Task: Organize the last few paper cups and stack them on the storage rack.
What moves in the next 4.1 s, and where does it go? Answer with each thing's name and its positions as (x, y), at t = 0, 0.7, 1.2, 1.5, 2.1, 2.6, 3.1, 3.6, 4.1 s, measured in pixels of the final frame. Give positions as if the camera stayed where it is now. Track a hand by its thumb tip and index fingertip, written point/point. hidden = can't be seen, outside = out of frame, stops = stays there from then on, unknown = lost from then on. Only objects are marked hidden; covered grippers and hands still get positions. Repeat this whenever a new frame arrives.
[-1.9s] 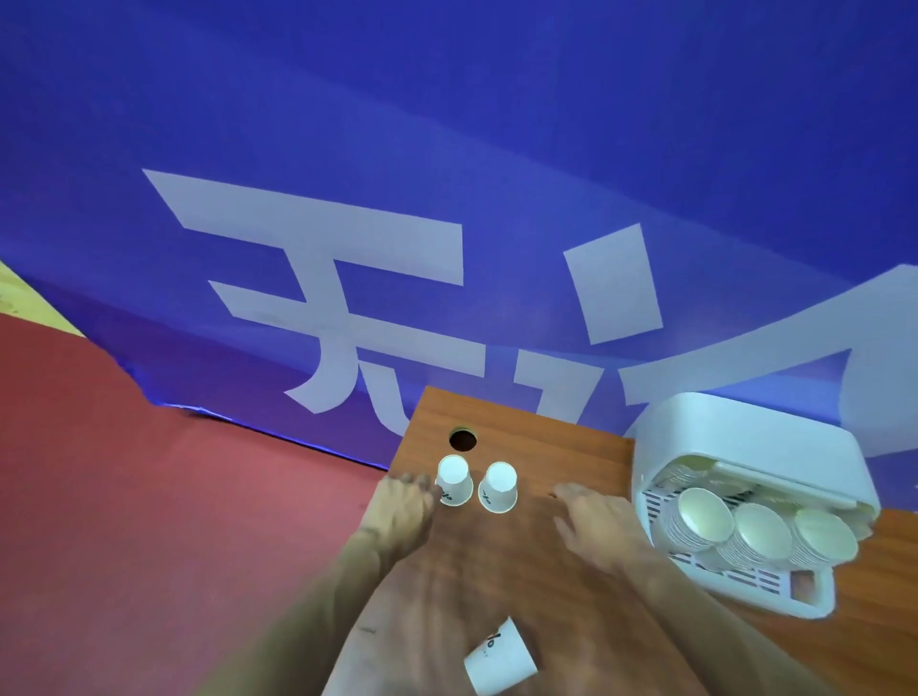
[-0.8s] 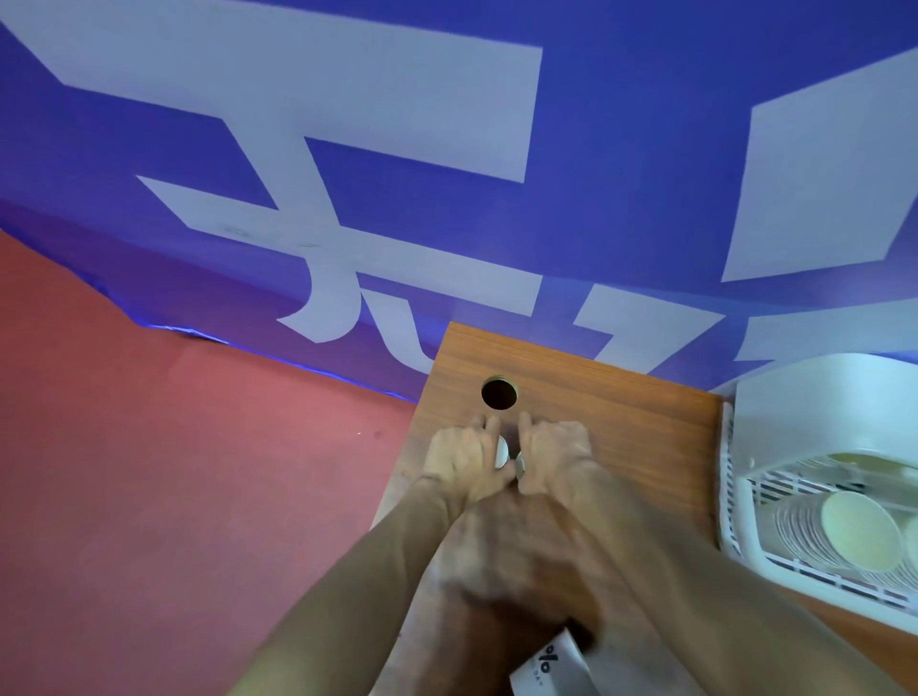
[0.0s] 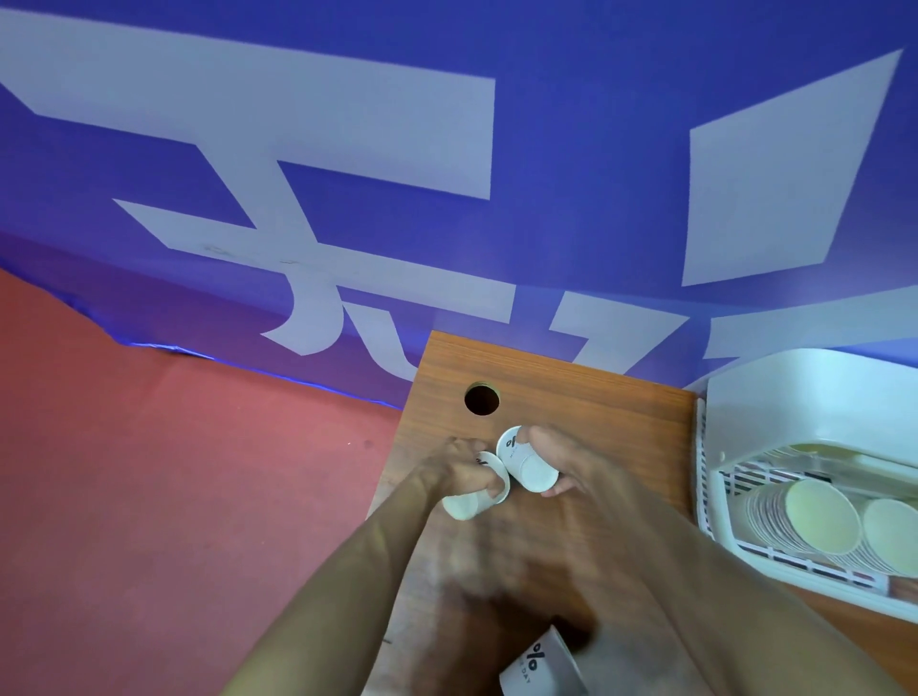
white paper cup: (476, 491) (511, 486) (639, 490) (749, 525) outside outside outside (906, 547) (849, 525)
white paper cup: (526, 459) (584, 491) (712, 526) (830, 552) outside outside outside outside outside
left hand: (497, 485)/(494, 467) (502, 532)/(496, 519) (612, 554)/(610, 548) (718, 595)/(718, 595) outside outside outside outside/(881, 604) (901, 581)/(828, 565)
right hand: (519, 439)/(516, 447) (593, 526)/(583, 514) (713, 550)/(704, 535) (822, 589)/(814, 575) outside outside outside outside outside

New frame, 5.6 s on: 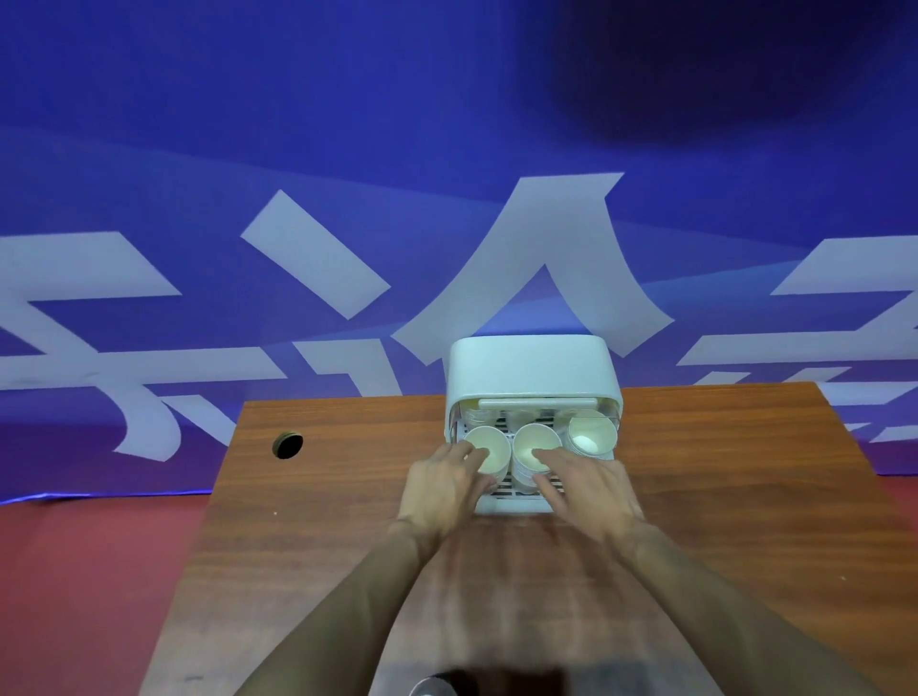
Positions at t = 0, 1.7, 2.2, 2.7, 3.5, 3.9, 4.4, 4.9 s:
white paper cup: (433, 689) hidden hidden (381, 589) (460, 487) (491, 424) stops
white paper cup: hidden outside (420, 682) (417, 643) (506, 510) (543, 427) (550, 422) (557, 428)

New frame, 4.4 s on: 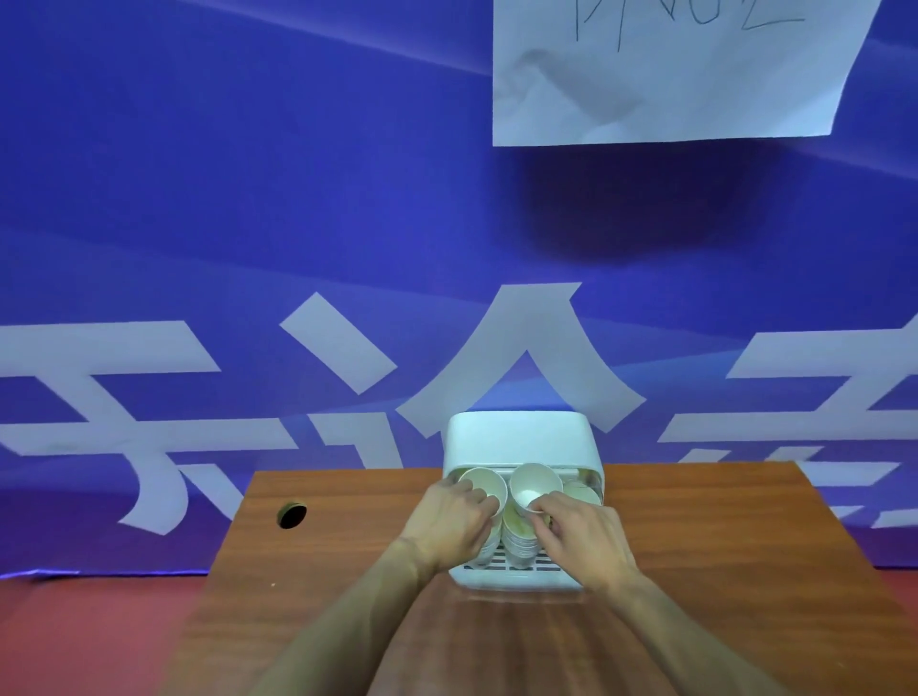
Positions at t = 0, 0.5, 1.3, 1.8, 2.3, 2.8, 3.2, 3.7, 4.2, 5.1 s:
white paper cup: (534, 488) (541, 494) (529, 500) (530, 510) (527, 512) (525, 515) (524, 514) (525, 502) stops
left hand: (480, 535)/(471, 532) (482, 532)/(473, 536) (461, 540)/(461, 541) (462, 543)/(462, 548) (470, 540)/(468, 547) (473, 542)/(471, 545) (463, 541)/(475, 547) (477, 527)/(473, 531) (463, 544)/(463, 544) (475, 531)/(479, 522)
right hand: (533, 517)/(539, 515) (542, 522)/(549, 520) (537, 528)/(539, 526) (536, 537)/(538, 537) (529, 537)/(527, 538) (527, 541)/(520, 535) (535, 556)/(516, 529) (526, 531)/(522, 518) (535, 546)/(529, 534) (527, 544)/(524, 524)

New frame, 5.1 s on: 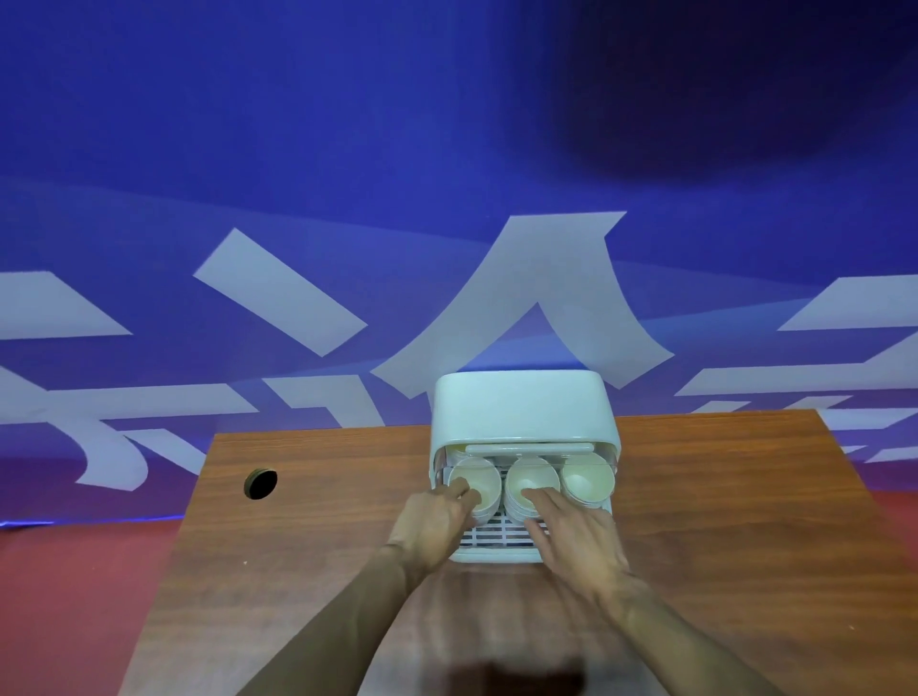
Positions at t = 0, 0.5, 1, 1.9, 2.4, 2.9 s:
white paper cup: (475, 485) (490, 504) stops
clear rack lid with white handle: (528, 449) (525, 448) (521, 447) (519, 453) (526, 485) (523, 495)
left hand: (471, 512)/(474, 500) (489, 472)/(495, 446) (485, 458)/(486, 455) (482, 456)/(488, 456) (482, 514)/(483, 516) (465, 556)/(474, 557)
right hand: (530, 527)/(527, 504) (566, 481)/(558, 453) (556, 458)/(549, 446) (574, 472)/(557, 469) (586, 550)/(573, 543) (582, 583)/(567, 574)

